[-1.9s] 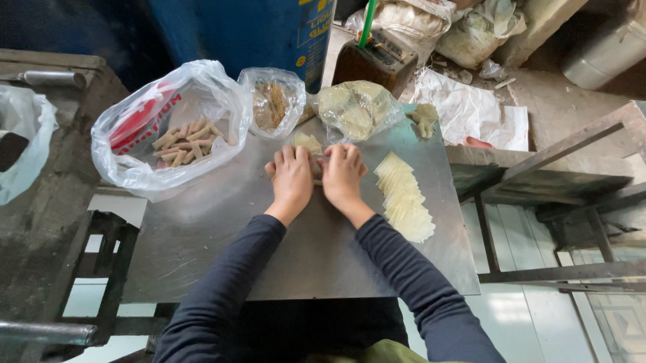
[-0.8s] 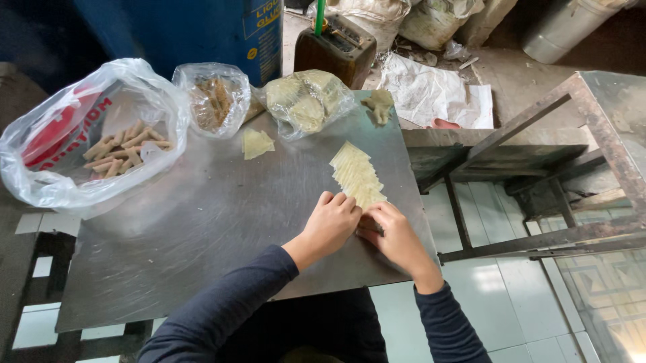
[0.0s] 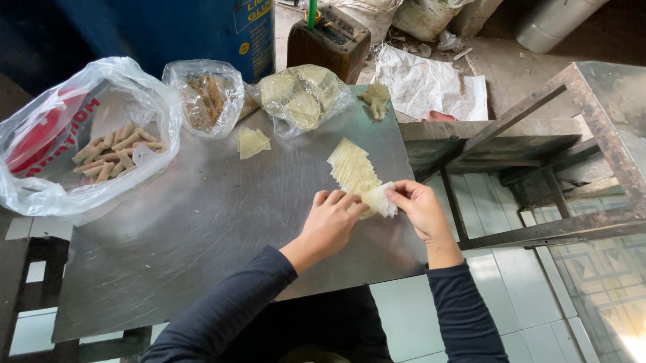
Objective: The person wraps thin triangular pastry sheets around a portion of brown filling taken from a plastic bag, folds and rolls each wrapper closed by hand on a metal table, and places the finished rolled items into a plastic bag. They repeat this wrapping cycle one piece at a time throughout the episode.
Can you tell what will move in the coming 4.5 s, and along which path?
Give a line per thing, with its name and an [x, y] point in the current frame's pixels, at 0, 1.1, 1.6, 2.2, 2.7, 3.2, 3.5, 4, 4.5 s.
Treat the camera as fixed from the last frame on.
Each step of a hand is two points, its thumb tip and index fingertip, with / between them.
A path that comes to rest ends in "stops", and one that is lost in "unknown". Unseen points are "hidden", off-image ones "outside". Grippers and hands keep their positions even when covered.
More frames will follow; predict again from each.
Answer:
clear plastic spoon: hidden [214, 106] [208, 94] [202, 82] [218, 95] [245, 94] [283, 178] [282, 205] [297, 162]
triangular pastry sheet: [380, 200] [279, 198] [280, 199] [270, 202] stops
left hand: [351, 222]/[366, 207] [259, 206]/[239, 202] [268, 209]/[259, 206] [252, 204]/[247, 197] [248, 205]/[243, 196] [245, 210]/[239, 197] [240, 207]/[237, 194] [241, 208]/[239, 195] [238, 204]/[242, 194]
right hand: [389, 193]/[385, 190] [217, 110]/[214, 102] [192, 94]/[190, 90] [194, 63]/[197, 62] [220, 89]/[217, 87] [270, 96]/[265, 92] [309, 178]/[301, 174] [313, 207]/[297, 202] [317, 168]/[312, 160]

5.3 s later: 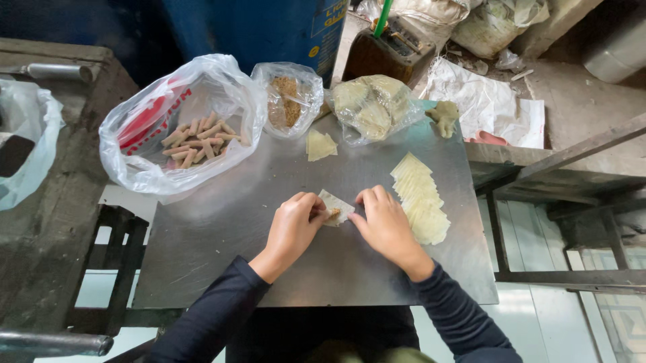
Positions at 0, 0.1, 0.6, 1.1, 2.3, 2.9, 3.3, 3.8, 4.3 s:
triangular pastry sheet: [335, 209] [335, 208] [328, 204] [329, 202] [328, 199] [328, 202] [328, 194] hidden hidden
left hand: [325, 214]/[320, 208] [327, 214]/[321, 212] [329, 224]/[324, 219] [327, 214]/[322, 210] [320, 201]/[318, 200] [319, 200]/[311, 189] [328, 191]/[319, 188] [298, 136]/[297, 125] [415, 224]/[415, 222]
right hand: [351, 214]/[360, 202] [351, 215]/[359, 207] [339, 218]/[336, 204] [338, 216]/[331, 208] [332, 201]/[335, 197] [334, 198]/[338, 190] [370, 175]/[377, 173] [429, 243]/[433, 233] [429, 240]/[432, 233]

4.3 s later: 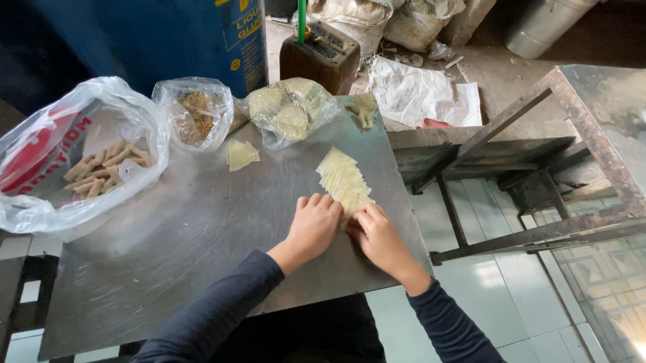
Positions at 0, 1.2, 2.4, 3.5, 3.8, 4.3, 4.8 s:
clear plastic spoon: [207, 113] [207, 113] [207, 105] [282, 201] [278, 209] [287, 175] [218, 121]
triangular pastry sheet: [349, 216] [264, 207] [250, 208] stops
left hand: [339, 215]/[338, 213] [253, 202]/[251, 200] [233, 216]/[232, 196] [233, 217]/[231, 195] [233, 217]/[232, 194] [232, 207]/[234, 196] [243, 216]/[234, 208]
right hand: [352, 228]/[354, 221] [238, 144]/[242, 143] [208, 105]/[205, 102] [296, 197]/[292, 194] [296, 206]/[286, 201] [308, 180]/[299, 173] [223, 152]/[226, 120]

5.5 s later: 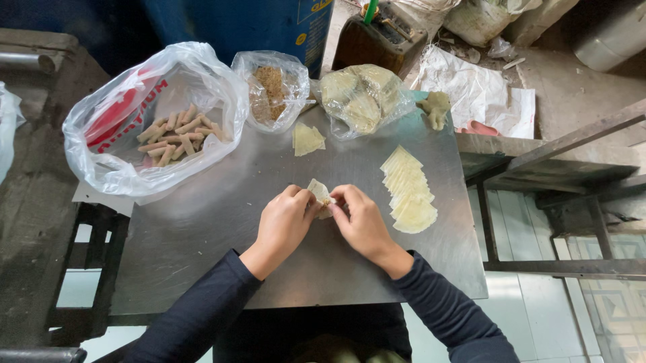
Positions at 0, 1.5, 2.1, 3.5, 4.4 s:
triangular pastry sheet: hidden hidden hidden [418, 222] [446, 172]
left hand: [318, 204]/[309, 206] [308, 198]/[304, 200] [313, 188]/[309, 187] [224, 114]/[215, 98] [390, 197]/[393, 193]
right hand: [333, 205]/[335, 196] [326, 196]/[329, 194] [322, 190]/[327, 186] [422, 235]/[426, 223] [448, 174]/[448, 173]

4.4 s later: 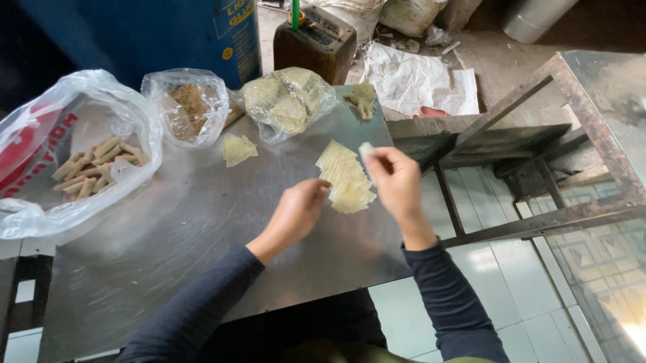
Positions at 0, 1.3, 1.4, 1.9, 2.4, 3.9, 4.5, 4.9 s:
clear plastic spoon: [211, 110] [201, 106] [203, 106] [209, 102] [290, 197] [204, 107] [211, 114] [211, 114]
triangular pastry sheet: [367, 156] [266, 211] [267, 211] [270, 209] stops
left hand: [320, 190]/[325, 186] [252, 207]/[247, 200] [252, 208]/[247, 200] [251, 209]/[250, 204] [251, 214]/[255, 210] [244, 212]/[251, 202] [264, 216]/[257, 213] [268, 214]/[261, 213]
right hand: [369, 158]/[369, 157] [200, 89]/[200, 93] [204, 86]/[202, 91] [221, 84]/[216, 86] [305, 186]/[299, 186] [196, 102]/[206, 91] [290, 215]/[296, 209] [285, 217]/[290, 204]

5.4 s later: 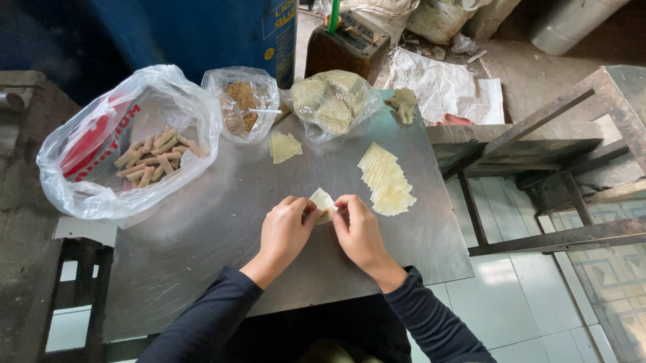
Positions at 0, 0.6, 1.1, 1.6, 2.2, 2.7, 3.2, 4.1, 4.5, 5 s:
triangular pastry sheet: [322, 207] [319, 203] [319, 202] [320, 202] [320, 199] [324, 182] [152, 112] hidden hidden hidden
left hand: [318, 211]/[311, 210] [312, 216]/[311, 213] [312, 208]/[310, 205] [312, 206]/[314, 203] [312, 201]/[311, 200] [320, 169]/[313, 164] [144, 116]/[132, 135] [369, 211]/[369, 207] [384, 197]/[383, 194] [385, 197]/[386, 187]
right hand: [333, 213]/[338, 204] [325, 225]/[322, 213] [325, 207]/[327, 202] [326, 207]/[330, 201] [328, 200]/[329, 197] [334, 163]/[340, 159] [400, 205]/[400, 197] [387, 212]/[391, 206] [399, 198]/[398, 195] [397, 199]/[400, 194]

